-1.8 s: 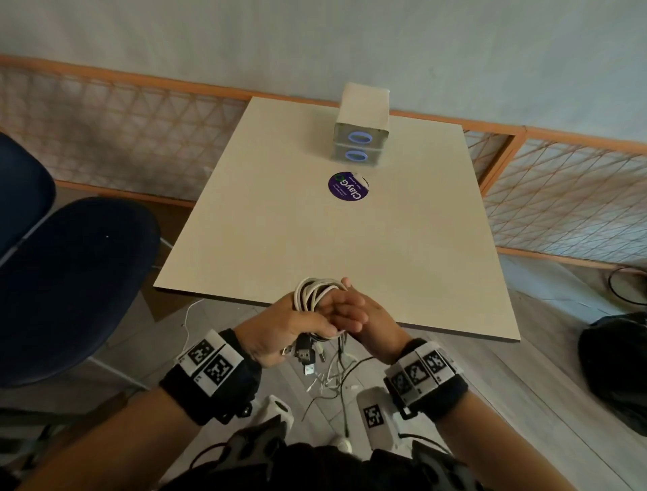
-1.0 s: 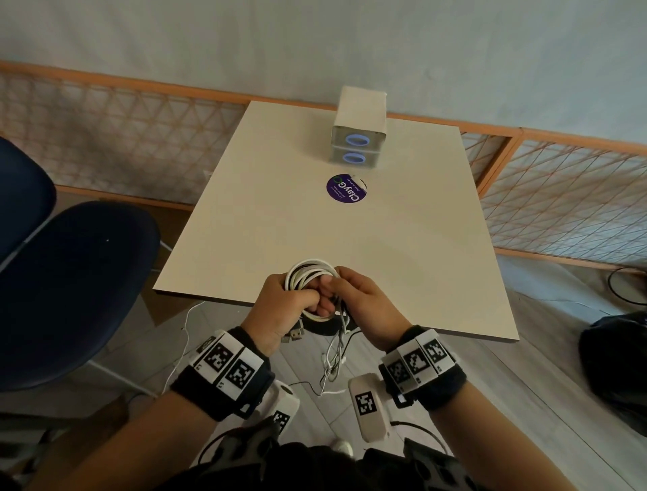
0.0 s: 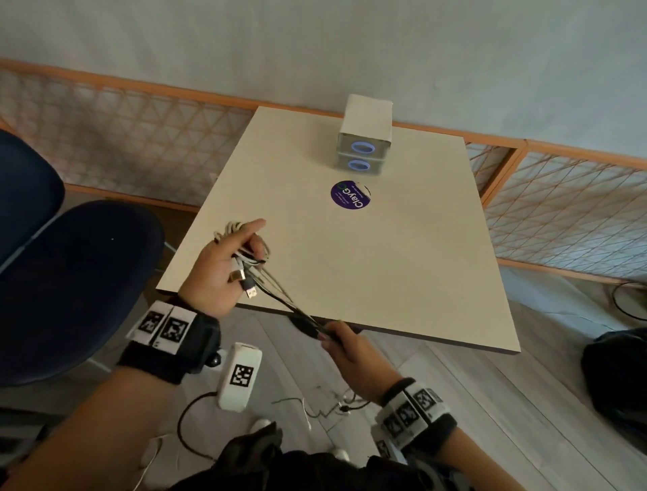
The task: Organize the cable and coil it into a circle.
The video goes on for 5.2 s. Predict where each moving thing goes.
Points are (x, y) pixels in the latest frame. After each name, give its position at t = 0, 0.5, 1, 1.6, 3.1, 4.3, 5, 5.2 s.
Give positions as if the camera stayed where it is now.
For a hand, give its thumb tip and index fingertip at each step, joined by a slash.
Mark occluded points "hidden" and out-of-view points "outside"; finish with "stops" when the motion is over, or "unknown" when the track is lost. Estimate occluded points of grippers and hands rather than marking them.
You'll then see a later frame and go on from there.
bundle of white and black cables: (246, 253) (325, 308) (264, 262) (336, 330) (328, 315) (334, 283) (317, 323) (330, 324)
left hand: (253, 227)/(271, 225) (346, 323)/(332, 340) (270, 233)/(285, 234) (345, 332)/(350, 337) (343, 304)/(346, 308) (329, 258)/(328, 245) (313, 260)/(340, 302) (346, 293)/(345, 301)
right hand: (322, 339)/(320, 336) (320, 282)/(315, 268) (311, 345)/(305, 337) (331, 264)/(328, 273) (338, 268)/(340, 300) (362, 248)/(350, 254) (325, 301)/(312, 295) (331, 288)/(324, 282)

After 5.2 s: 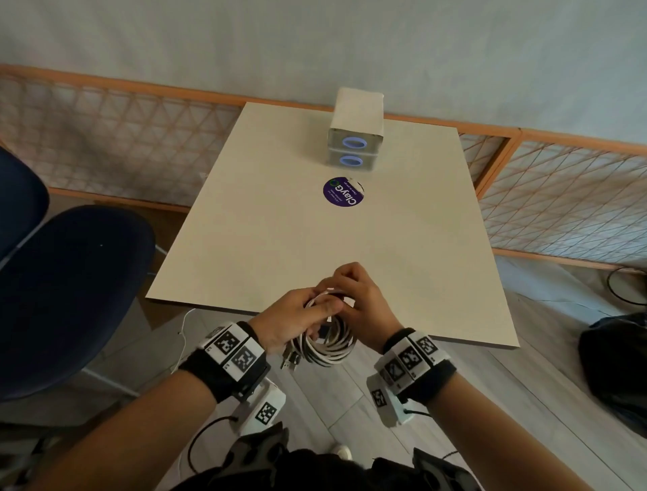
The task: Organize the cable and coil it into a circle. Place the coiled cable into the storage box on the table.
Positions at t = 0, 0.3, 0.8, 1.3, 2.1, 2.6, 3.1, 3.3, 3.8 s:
bundle of white and black cables: (325, 332) (331, 309) (339, 308) (321, 331) (375, 272) (341, 270) (341, 297) (351, 312) (379, 302)
left hand: (340, 299)/(340, 307) (327, 276)/(329, 265) (332, 280)/(338, 267) (336, 338)/(330, 309) (354, 329)/(347, 337) (343, 271)/(355, 273) (337, 296)/(340, 295) (343, 306)/(347, 309) (386, 306)/(377, 279)
right hand: (325, 294)/(317, 288) (351, 263)/(322, 272) (342, 263)/(328, 273) (371, 283)/(379, 243) (371, 281)/(367, 276) (342, 285)/(332, 271) (355, 328)/(351, 325) (361, 334)/(353, 327) (386, 299)/(377, 286)

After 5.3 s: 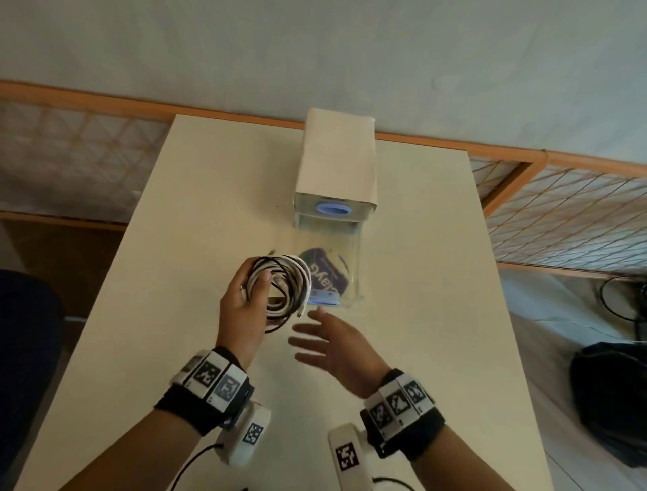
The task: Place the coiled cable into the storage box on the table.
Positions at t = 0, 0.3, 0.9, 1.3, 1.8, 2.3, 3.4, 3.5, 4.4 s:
bundle of white and black cables: (279, 290) (325, 256) (324, 257) (334, 249) (328, 243) (331, 235) (333, 232) (334, 231) hidden
clear drawer with blue handle: (328, 265) (328, 265) (328, 265) (328, 265) (331, 254) (332, 247) (332, 247) (332, 247) (336, 220)
left hand: (267, 272)/(271, 261) (327, 248)/(321, 229) (328, 282)/(322, 248) (338, 258)/(333, 231) (305, 224)/(333, 182) (299, 225)/(331, 187) (322, 240)/(320, 216) (316, 243)/(319, 217) (302, 215)/(328, 184)
right hand: (315, 311)/(299, 316) (341, 241)/(323, 245) (329, 265)/(332, 258) (308, 331)/(325, 290) (322, 300)/(325, 275) (308, 246)/(317, 225) (333, 290)/(325, 282) (325, 309)/(320, 303) (320, 243)/(326, 213)

